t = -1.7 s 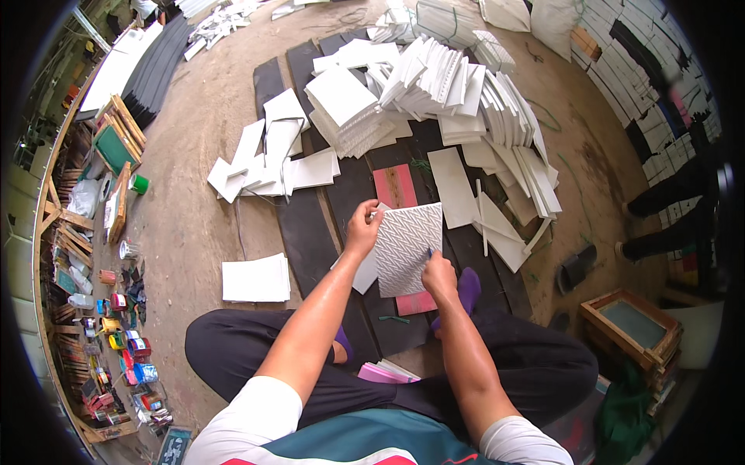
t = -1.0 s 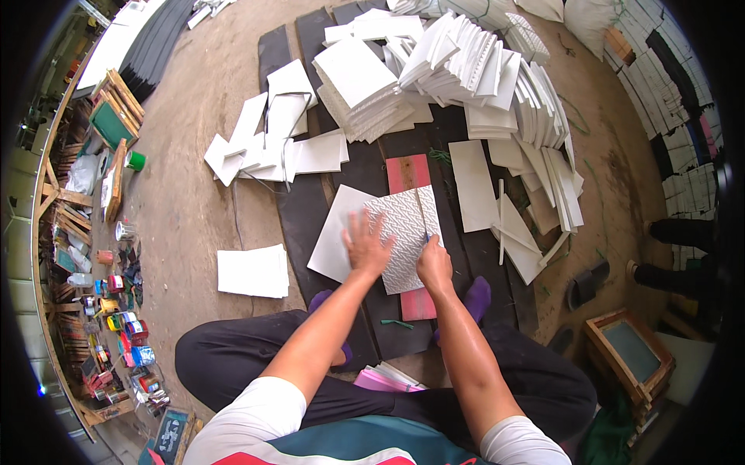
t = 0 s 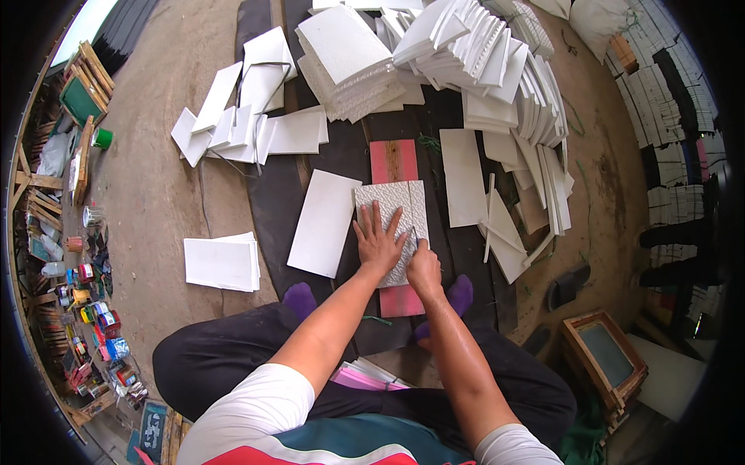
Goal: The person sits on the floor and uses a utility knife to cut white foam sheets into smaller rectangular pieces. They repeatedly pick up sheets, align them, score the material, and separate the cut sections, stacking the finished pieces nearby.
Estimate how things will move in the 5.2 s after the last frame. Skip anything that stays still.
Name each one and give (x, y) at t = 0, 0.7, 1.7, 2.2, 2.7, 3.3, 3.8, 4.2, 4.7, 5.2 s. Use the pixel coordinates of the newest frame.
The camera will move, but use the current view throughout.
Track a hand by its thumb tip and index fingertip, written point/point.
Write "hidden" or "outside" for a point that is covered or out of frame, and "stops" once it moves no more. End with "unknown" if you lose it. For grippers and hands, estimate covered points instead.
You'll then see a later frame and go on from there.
blue utility knife: (417, 238) (414, 235) (411, 229) (413, 237) (411, 230) (410, 231) (412, 235) (412, 243) (413, 260) (412, 276)
right hand: (415, 254)/(422, 243) (414, 258)/(422, 235) (411, 240)/(418, 238) (412, 250)/(422, 241) (410, 245)/(417, 240) (411, 241)/(417, 242) (413, 247)/(418, 246) (414, 254)/(419, 254) (414, 272)/(418, 270) (411, 288)/(418, 288)

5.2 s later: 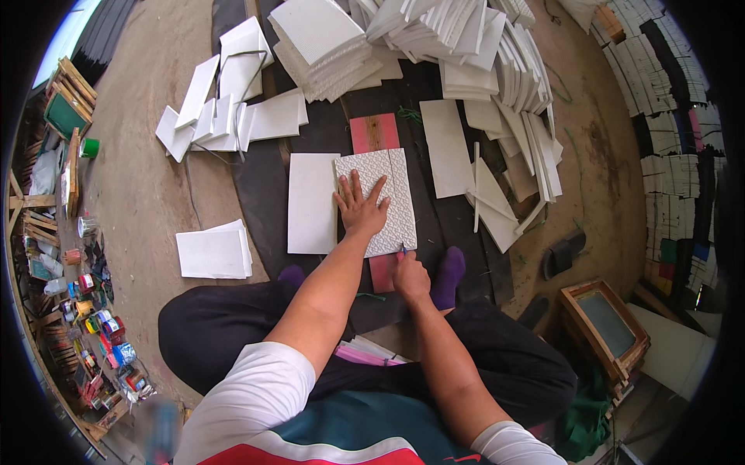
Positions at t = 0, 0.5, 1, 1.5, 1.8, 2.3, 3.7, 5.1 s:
blue utility knife: (403, 250) (403, 260) (423, 243) (416, 190) (405, 188) (398, 213) (391, 214) hidden
textured white foam sheet: (375, 200) (378, 200) (381, 200) (385, 214) (375, 272) (359, 272) (396, 278) (413, 288)
narrow textured foam strip: hidden hidden hidden hidden hidden hidden (402, 197) (425, 235)
right hand: (403, 262)/(410, 262) (405, 272)/(412, 269) (419, 250)/(424, 250) (398, 197)/(400, 200) (392, 196)/(394, 204) (395, 227)/(400, 207) (391, 233)/(396, 232) (401, 227)/(400, 230)

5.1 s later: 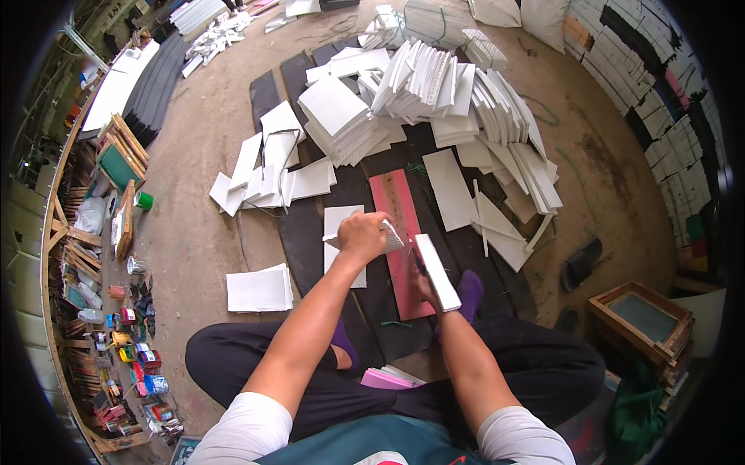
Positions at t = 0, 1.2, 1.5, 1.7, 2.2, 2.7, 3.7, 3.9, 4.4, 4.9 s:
blue utility knife: hidden (396, 250) (374, 246) (401, 248) (411, 253) (407, 251) (421, 252) (421, 251) (389, 238) (345, 235)
textured white foam sheet: (378, 237) (368, 234) (381, 223) (381, 223) (361, 218) (379, 234) (383, 243) (383, 244) (343, 241) (278, 262)
smooth white foam rectangle: (341, 245) (336, 254) (338, 242) (374, 244) (391, 246) (387, 245) (391, 248) (390, 249) (347, 242) (308, 250)
narrow textured foam strip: (436, 271) (470, 252) stops
left hand: (381, 232)/(382, 223) (339, 267)/(324, 269) (325, 255)/(333, 259) (358, 254)/(359, 256) (378, 259)/(368, 252) (378, 264)/(366, 253) (381, 267)/(367, 251) (380, 267)/(366, 252) (348, 248)/(335, 244) (290, 254)/(299, 251)
right hand: (414, 267)/(415, 271) (387, 256)/(396, 259) (364, 254)/(374, 251) (387, 256)/(400, 250) (403, 261)/(415, 253) (403, 260)/(413, 247) (411, 259)/(421, 262) (412, 260)/(420, 262) (375, 248)/(382, 243) (334, 253)/(346, 250)

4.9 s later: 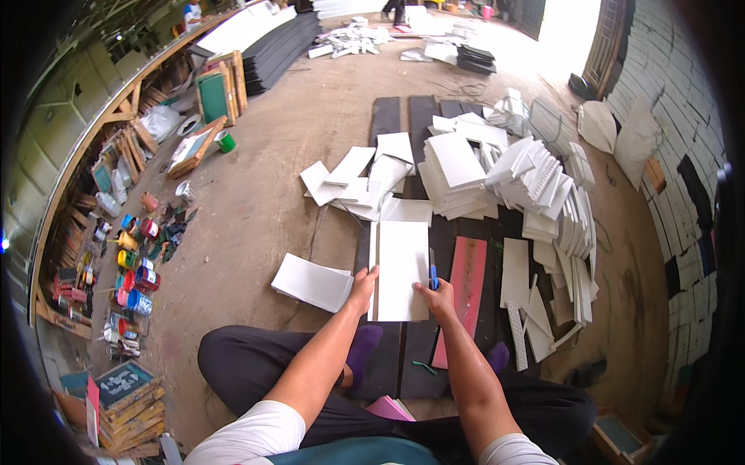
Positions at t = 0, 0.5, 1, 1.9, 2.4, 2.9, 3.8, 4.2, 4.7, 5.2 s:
blue utility knife: (433, 274) (409, 272) (432, 290) (458, 267) (483, 175) (467, 246) (470, 295) (465, 301) stops
textured white foam sheet: (376, 267) (334, 275) (306, 280) stops
smooth white foam rectangle: (403, 271) (384, 266) (408, 287) (413, 287) (410, 292) (407, 290) (437, 287) stops
white foam sheet: (455, 159) (455, 159) (455, 159) (455, 159) (455, 161) (443, 209) (426, 312) (432, 293) (438, 291) (419, 287)
left hand: (376, 265)/(382, 268) (332, 283)/(336, 285) (294, 291)/(294, 299) (400, 290)/(394, 296) (402, 298)/(392, 306) (395, 293)/(394, 295) (424, 307)/(414, 300) (428, 310)/(417, 302) (430, 315)/(417, 300) (430, 306)/(425, 308)
right hand: (417, 284)/(426, 287) (403, 279)/(406, 280) (424, 298)/(427, 300) (447, 272)/(451, 274) (465, 181)/(494, 185) (463, 251)/(466, 240) (462, 306)/(467, 301) (460, 308)/(466, 305) (462, 311)/(467, 310) (451, 313)/(459, 316)

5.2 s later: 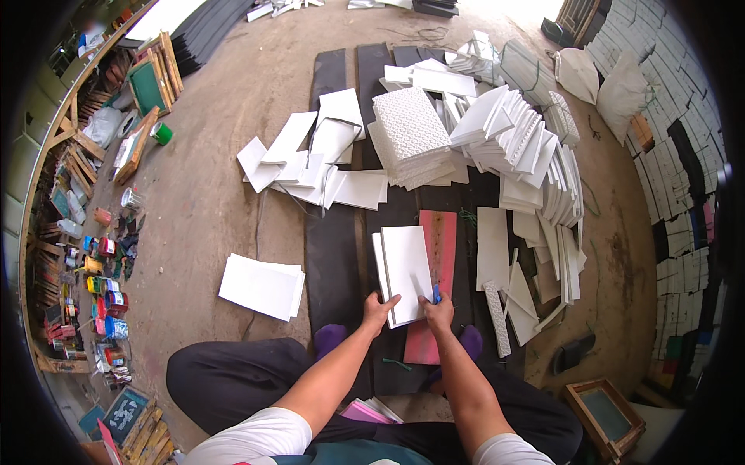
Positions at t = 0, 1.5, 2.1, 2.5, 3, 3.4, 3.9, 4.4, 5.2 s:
blue utility knife: (436, 293) (374, 173) (363, 112) (372, 94) (371, 103) stops
smooth white foam rectangle: (407, 273) (350, 238) (364, 242) (360, 244) (362, 242) (360, 241) (353, 240) (359, 262) (359, 262)
white foam sheet: (382, 273) (252, 289) stops
white foam rectangle: (332, 139) (332, 139) (332, 139) (332, 139) (332, 139) (339, 94) (430, 113) (413, 292) (416, 297)
white foam rectangle: (339, 106) (339, 106) (339, 106) (339, 106) (339, 106) (335, 55) (459, 39) (419, 229) (419, 229)
thin black cord: (325, 177) (325, 177) (325, 177) (325, 177) (325, 177) (325, 177) (325, 177) (325, 177) (222, 175)
left hand: (397, 293)/(392, 294) (336, 239)/(329, 247) (349, 248)/(339, 254) (349, 251)/(339, 257) (349, 250)/(339, 255) (348, 247)/(338, 252) (341, 240)/(333, 249) (332, 225)/(314, 212) (197, 222)/(193, 223)
right hand: (422, 297)/(432, 297) (380, 189)/(379, 197) (363, 126)/(362, 130) (374, 107)/(383, 102) (346, 124)/(370, 124) (346, 82)/(360, 79) (466, 116)/(473, 109) (437, 265)/(444, 262) (441, 271)/(450, 265)

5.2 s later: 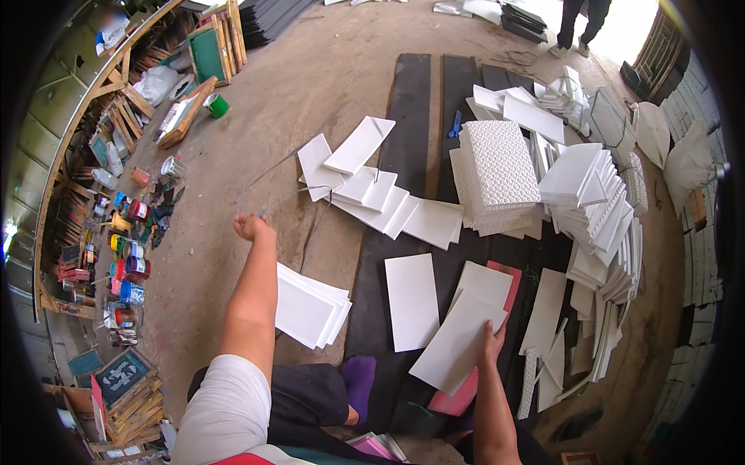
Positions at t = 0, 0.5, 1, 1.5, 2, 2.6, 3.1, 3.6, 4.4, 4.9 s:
smooth white foam rectangle: (412, 301) (412, 301) (410, 298) (423, 304) (408, 391) (446, 366) (453, 377) (462, 392) (448, 344) (430, 204)
white foam rectangle: (458, 342) (475, 335) (477, 344) (453, 344) (471, 387) (495, 362) (484, 371) (465, 380) (451, 337) (430, 209)
thin black cord: (279, 169) (307, 201) stops
left hand: (242, 215)/(238, 214) (352, 246)/(328, 242) (401, 295)/(382, 286) (430, 324)/(437, 315) (434, 350)/(437, 346) (438, 330)/(443, 323) (447, 347)/(442, 314) (456, 359)/(454, 322) (442, 315)/(436, 298) (421, 198)/(402, 191)
right hand: (489, 322)/(499, 316) (506, 315)/(519, 312) (513, 326)/(517, 321) (494, 329)/(488, 322) (495, 356)/(491, 351) (537, 341)/(524, 343) (494, 341)/(502, 328) (503, 349)/(522, 330) (477, 313)/(494, 294) (453, 196)/(457, 185)

